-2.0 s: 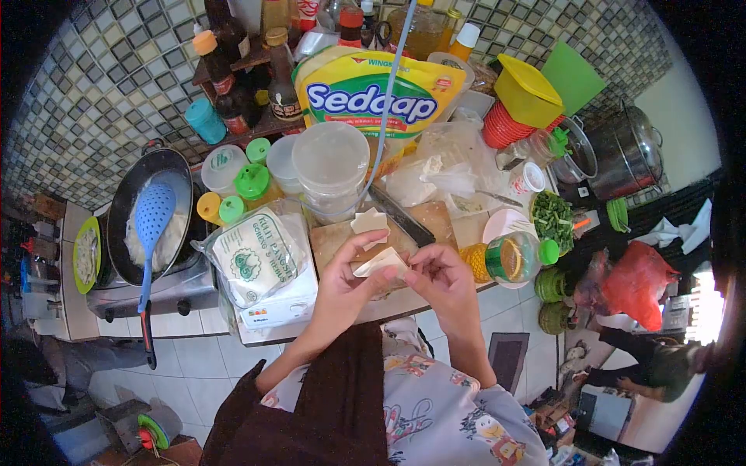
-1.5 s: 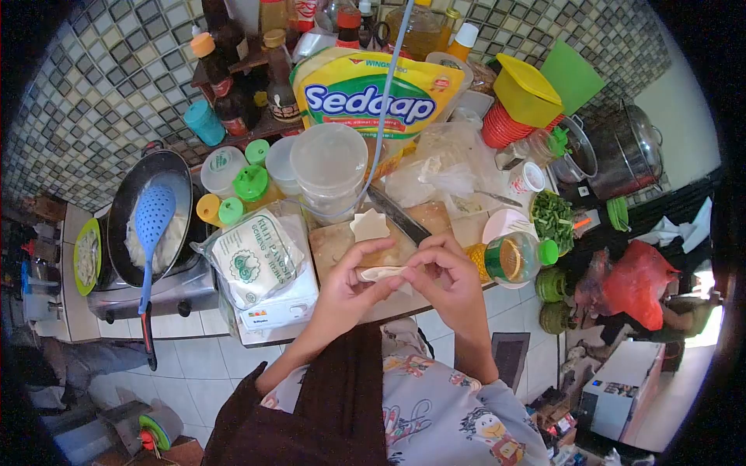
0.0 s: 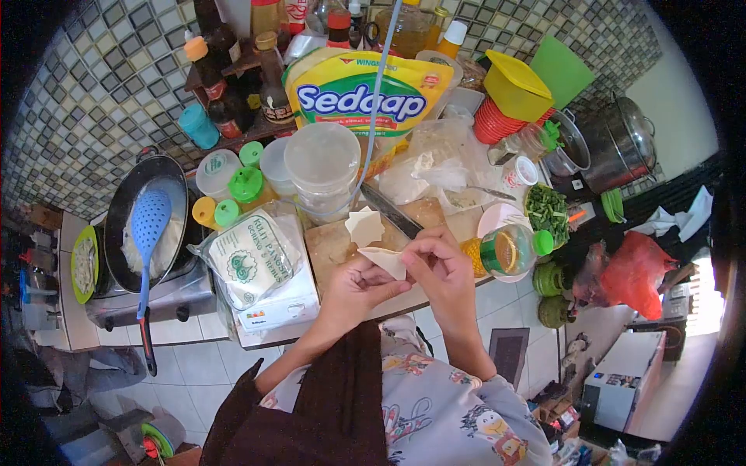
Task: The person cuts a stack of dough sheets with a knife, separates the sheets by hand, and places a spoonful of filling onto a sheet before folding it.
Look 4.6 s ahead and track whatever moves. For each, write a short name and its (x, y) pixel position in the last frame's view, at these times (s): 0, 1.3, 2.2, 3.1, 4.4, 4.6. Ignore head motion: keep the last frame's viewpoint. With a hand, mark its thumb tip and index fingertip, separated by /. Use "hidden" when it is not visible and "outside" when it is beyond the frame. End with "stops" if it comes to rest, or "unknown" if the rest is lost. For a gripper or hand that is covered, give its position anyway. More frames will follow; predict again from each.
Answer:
folded triangular dough sheet: (386, 260) (521, 223) (519, 216) stops
square dough sheet: (365, 226) (365, 226) (371, 223) (365, 249) (362, 243) (361, 242)
metal spoon: (484, 190) (484, 190) (484, 190) (486, 177) (473, 165) (477, 167)
left hand: (405, 287)/(401, 265) (426, 292)/(415, 301) (381, 246)/(377, 221) (353, 226)/(361, 230) (358, 217)/(368, 223) (357, 216)/(368, 223)
right hand: (405, 258)/(404, 251) (519, 233)/(520, 233) (568, 230)/(567, 229) (505, 181)/(509, 182) (484, 144)/(486, 145) (492, 145)/(495, 146)

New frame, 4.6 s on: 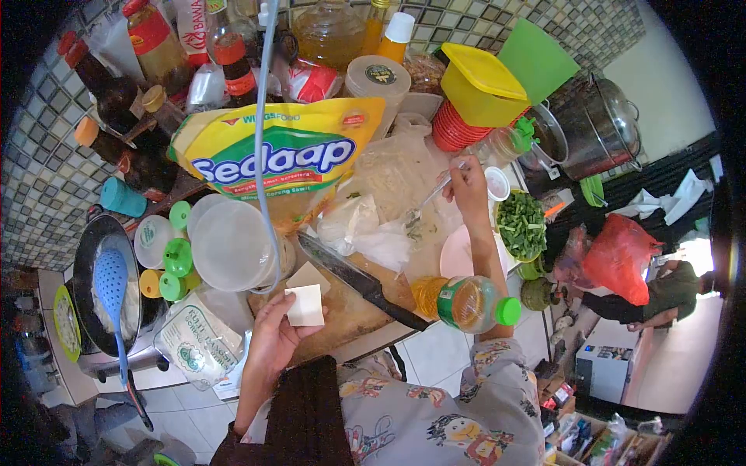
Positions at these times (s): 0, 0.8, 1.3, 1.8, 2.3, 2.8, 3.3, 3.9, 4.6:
square dough sheet: (304, 305) (316, 320) (317, 338) (314, 339) (313, 336) (313, 334) (313, 330) (313, 329) (317, 321)
metal spoon: (434, 193) (471, 184) (471, 192) (467, 196) (458, 197) (459, 201) (457, 198) (457, 199) (444, 201)
left hand: (289, 294)/(306, 291) (291, 320)/(308, 302) (295, 336)/(310, 318) (291, 337)/(306, 320) (289, 334)/(306, 318) (292, 332)/(304, 320) (291, 329)/(306, 311) (291, 329)/(306, 312) (294, 322)/(310, 306)
right hand: (452, 165)/(455, 166) (520, 174)/(517, 171) (517, 185)/(506, 181) (508, 184)/(498, 184) (504, 183)/(492, 183) (498, 186)/(490, 187) (490, 187)/(486, 186) (496, 186)/(489, 185) (476, 184)/(467, 186)

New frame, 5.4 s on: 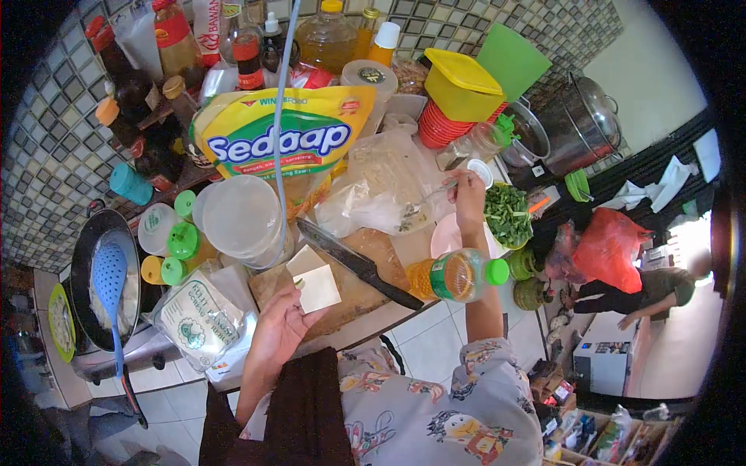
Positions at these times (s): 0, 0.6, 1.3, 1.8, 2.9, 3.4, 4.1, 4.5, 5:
square dough sheet: (317, 289) (324, 291) (325, 306) (329, 310) (327, 311) (323, 310) (319, 319) (341, 305) (340, 280)
metal spoon: (432, 195) (499, 183) (384, 316) (388, 350) (377, 365) (369, 361) (364, 357) (528, 218) (424, 173)
left hand: (294, 293)/(310, 279) (308, 303)/(318, 282) (317, 330)/(325, 290) (322, 336)/(327, 297) (322, 337)/(329, 302) (318, 334)/(327, 303) (314, 345)/(323, 314) (333, 329)/(341, 299) (325, 293)/(332, 273)
right hand: (461, 171)/(453, 173) (547, 180)/(539, 174) (483, 328)/(463, 313) (441, 416)/(452, 415) (431, 418)/(441, 424) (431, 412)/(435, 401) (452, 414)/(450, 395) (611, 241)/(595, 229) (445, 150)/(437, 155)

